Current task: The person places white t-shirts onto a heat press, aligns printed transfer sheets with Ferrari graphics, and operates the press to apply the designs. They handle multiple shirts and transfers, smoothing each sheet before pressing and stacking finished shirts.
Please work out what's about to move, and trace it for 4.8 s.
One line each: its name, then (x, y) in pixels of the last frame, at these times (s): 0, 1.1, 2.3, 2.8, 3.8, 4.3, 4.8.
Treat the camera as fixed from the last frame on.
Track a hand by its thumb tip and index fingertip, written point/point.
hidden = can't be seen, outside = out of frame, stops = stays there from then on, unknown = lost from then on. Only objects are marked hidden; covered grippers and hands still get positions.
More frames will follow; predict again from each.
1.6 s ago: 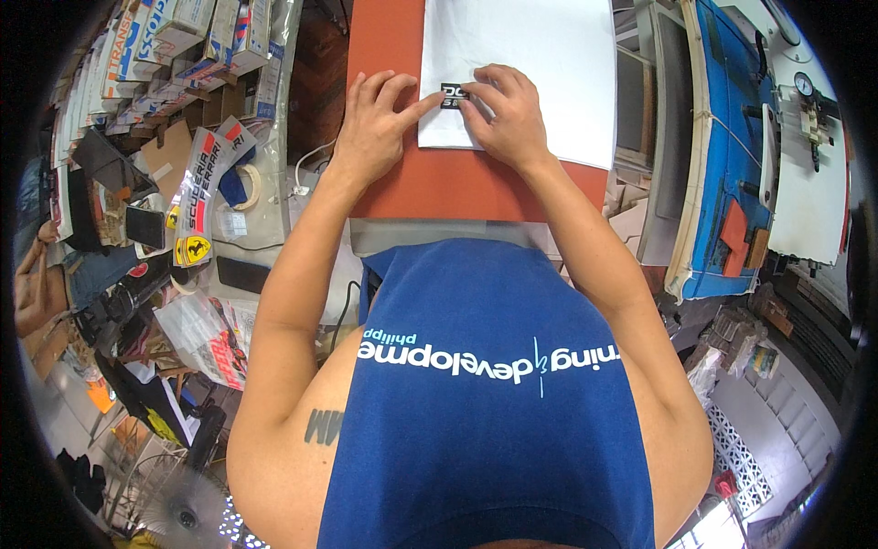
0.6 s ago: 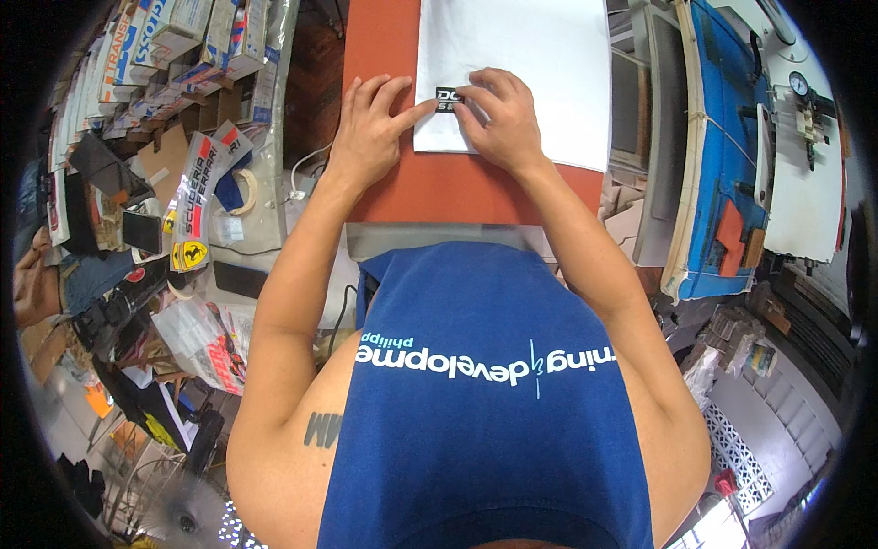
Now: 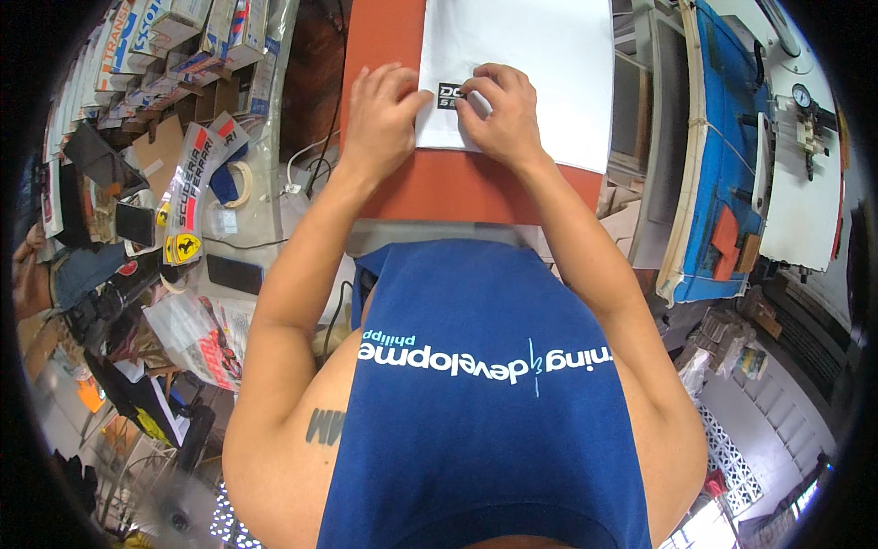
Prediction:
heat press head with blue platen: (757, 158) (757, 158) (757, 158) (757, 158) (758, 160) (749, 149) (663, 198)
left hand: (412, 110)/(425, 97) (417, 131)/(420, 111) (407, 109)/(432, 94) (409, 110)/(435, 98) (314, 152)/(321, 141) (345, 270)/(348, 263) (347, 293)/(353, 291)
right hand: (462, 104)/(466, 94) (466, 104)/(470, 91) (461, 104)/(464, 90) (462, 106)/(465, 92) (762, 252)/(764, 267) (749, 225)/(754, 236) (664, 220)/(773, 244)

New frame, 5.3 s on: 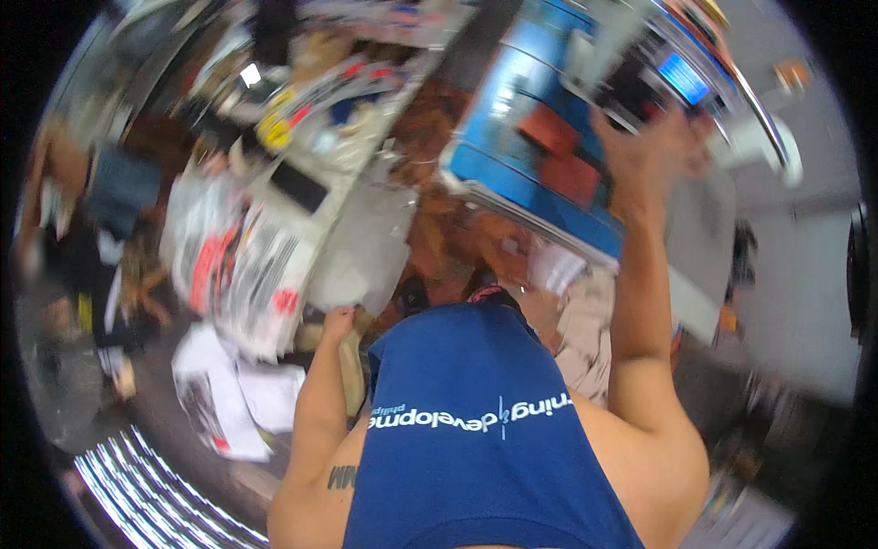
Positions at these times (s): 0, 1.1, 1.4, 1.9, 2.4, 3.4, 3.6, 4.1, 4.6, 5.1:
heat press head with blue platen: (583, 89) (616, 122) (615, 137) (588, 105) (572, 82) stops
left hand: (351, 313)/(353, 314) (441, 404)/(439, 403) (434, 394)/(430, 392) (395, 339)/(391, 339) (308, 172)/(276, 178) (307, 218)/(291, 215) (306, 237)/(304, 236) (306, 198)/(301, 205) (318, 227)/(297, 220) (315, 223)/(300, 225)
right hand: (596, 116)/(671, 102) (568, 115)/(590, 96) (568, 116)/(592, 107) (578, 111)/(606, 111) (596, 109)/(619, 118) (593, 115)/(615, 118) (588, 114)/(612, 114) (597, 122)/(622, 120) (607, 119)/(633, 126) (600, 123)/(624, 123)

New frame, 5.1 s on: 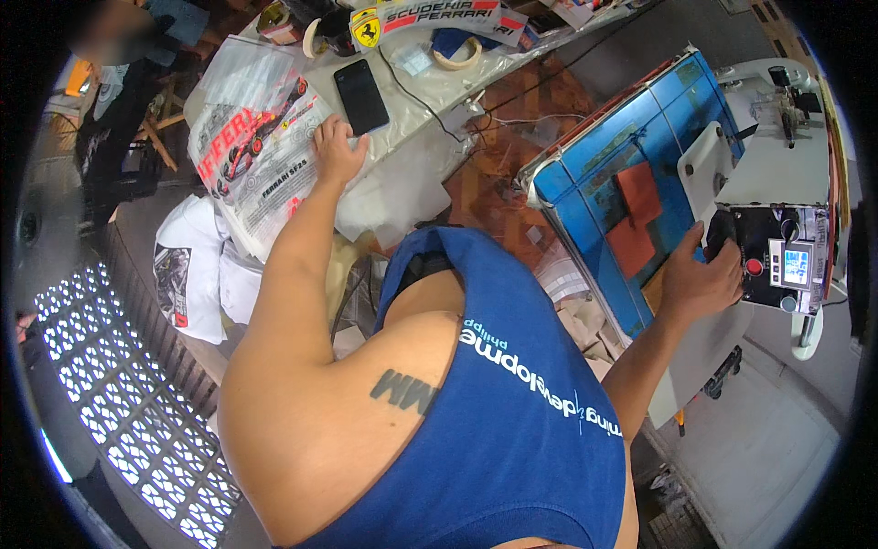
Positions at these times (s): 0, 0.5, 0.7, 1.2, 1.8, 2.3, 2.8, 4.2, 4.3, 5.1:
white t-shirt: hidden hidden hidden hidden hidden hidden hidden (695, 177) (704, 169) (621, 191)
heat press head with blue platen: (704, 178) (704, 174) (705, 176) (711, 181) (713, 181) (711, 177) (725, 181) (751, 342) stops
left hand: (364, 138)/(349, 134) (365, 138)/(350, 133) (367, 139)/(352, 135) (361, 115)/(344, 93) (347, 124)/(333, 107) (376, 138)/(370, 141) (416, 143)/(411, 145) (729, 127)/(732, 122) (743, 112)/(746, 108) (597, 163)/(614, 152)
right hand: (701, 224)/(720, 241) (707, 224)/(725, 240) (709, 228)/(726, 243) (716, 232)/(728, 255) (722, 235)/(729, 254) (718, 228)/(726, 251) (713, 232)/(720, 254) (670, 255)/(694, 258) (690, 255)/(702, 252) (638, 163)/(643, 156)

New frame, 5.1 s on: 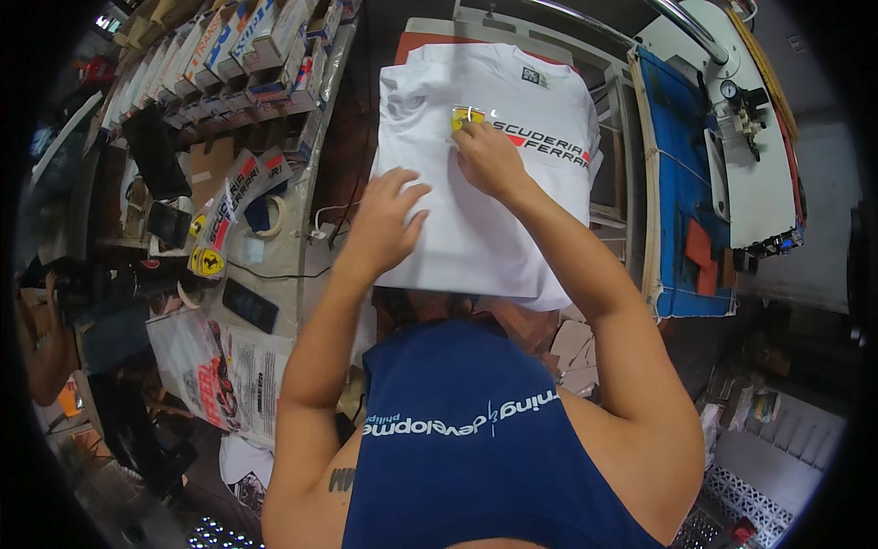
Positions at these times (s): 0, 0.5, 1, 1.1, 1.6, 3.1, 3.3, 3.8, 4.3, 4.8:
white t-shirt: (483, 178) (483, 178) (483, 178) (483, 178) (483, 178) (595, 365) (573, 371) (507, 306) (469, 265) (499, 265)
clear transfer film strip: (524, 137) (538, 141) (746, 104) (691, 110) (342, 331) hidden hidden hidden hidden hidden
left hand: (417, 213)/(420, 189) (422, 195)/(422, 169) (426, 199)/(425, 163) (439, 218)/(436, 173) (333, 354)/(341, 351) (566, 388)/(577, 364) (506, 418)/(513, 389) (387, 391)/(367, 370) (298, 281)/(294, 266) (391, 228)/(390, 210)
right hand: (464, 155)/(463, 143) (476, 129)/(479, 122) (710, 109)/(712, 107) (608, 146)/(606, 135) (480, 245)/(478, 236) (664, 488)/(681, 475) (680, 445)/(692, 439) (672, 345)/(675, 336) (655, 329)/(656, 321) (648, 320)/(648, 323)

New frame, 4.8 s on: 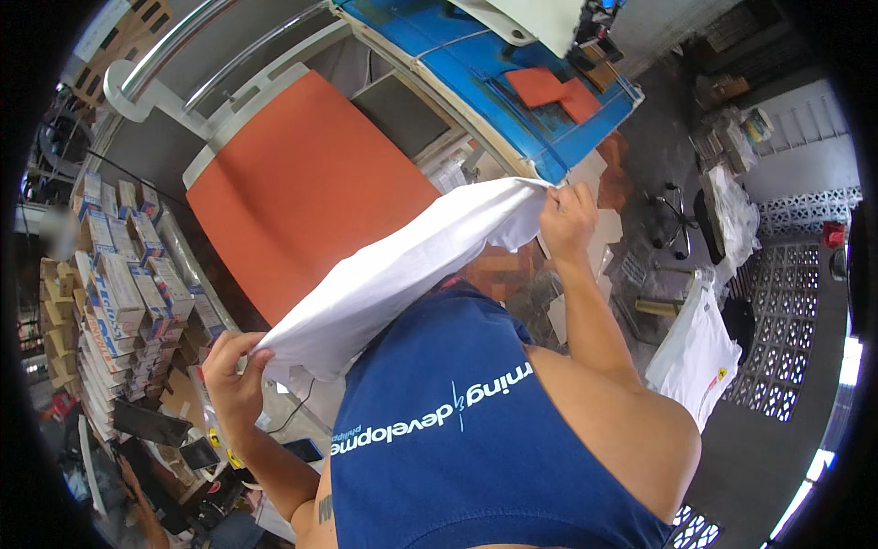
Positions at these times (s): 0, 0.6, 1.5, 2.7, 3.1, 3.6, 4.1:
white t-shirt: (398, 274) (383, 297) (332, 206) (325, 216) (330, 213) (342, 223) (341, 228)
left hand: (275, 353)/(261, 347) (248, 433)/(243, 432) (164, 199)/(168, 198) (283, 353)/(290, 347) (308, 382)/(313, 378) (289, 358)/(295, 352) (285, 366)/(294, 358)
right hand: (554, 192)/(555, 195) (544, 157)/(539, 154) (322, 41)/(323, 46) (462, 187)/(456, 193) (484, 210)/(480, 213) (477, 179)/(473, 184) (481, 185)/(479, 189)

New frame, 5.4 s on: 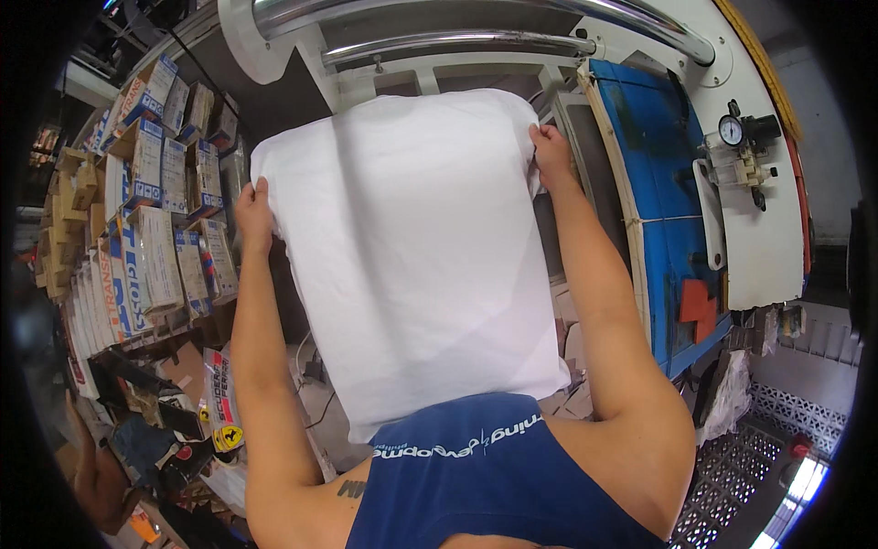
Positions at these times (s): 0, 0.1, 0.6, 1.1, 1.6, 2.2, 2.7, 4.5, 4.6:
white t-shirt: (418, 254) (420, 253) (432, 240) (428, 249) (424, 238) (460, 159) stops
large Ferrari race car transfer sheet: (226, 483) (226, 483) (226, 483) (226, 483) (226, 483) (226, 483) (291, 494) (397, 419) (408, 403)
left hand: (265, 181)/(270, 183) (262, 180)/(264, 179) (271, 172)/(270, 175) (381, 139)/(380, 135) (323, 327)/(339, 325) (310, 402)/(307, 399) (293, 465)/(286, 475) (417, 446)/(405, 433) (410, 434)/(399, 420)
right hand: (530, 127)/(530, 128) (530, 129)/(533, 131) (529, 120)/(536, 120) (404, 142)/(410, 130) (553, 279)/(537, 285) (576, 271)/(580, 268) (499, 276)/(505, 251) (426, 343)/(414, 338) (443, 323)/(432, 317)

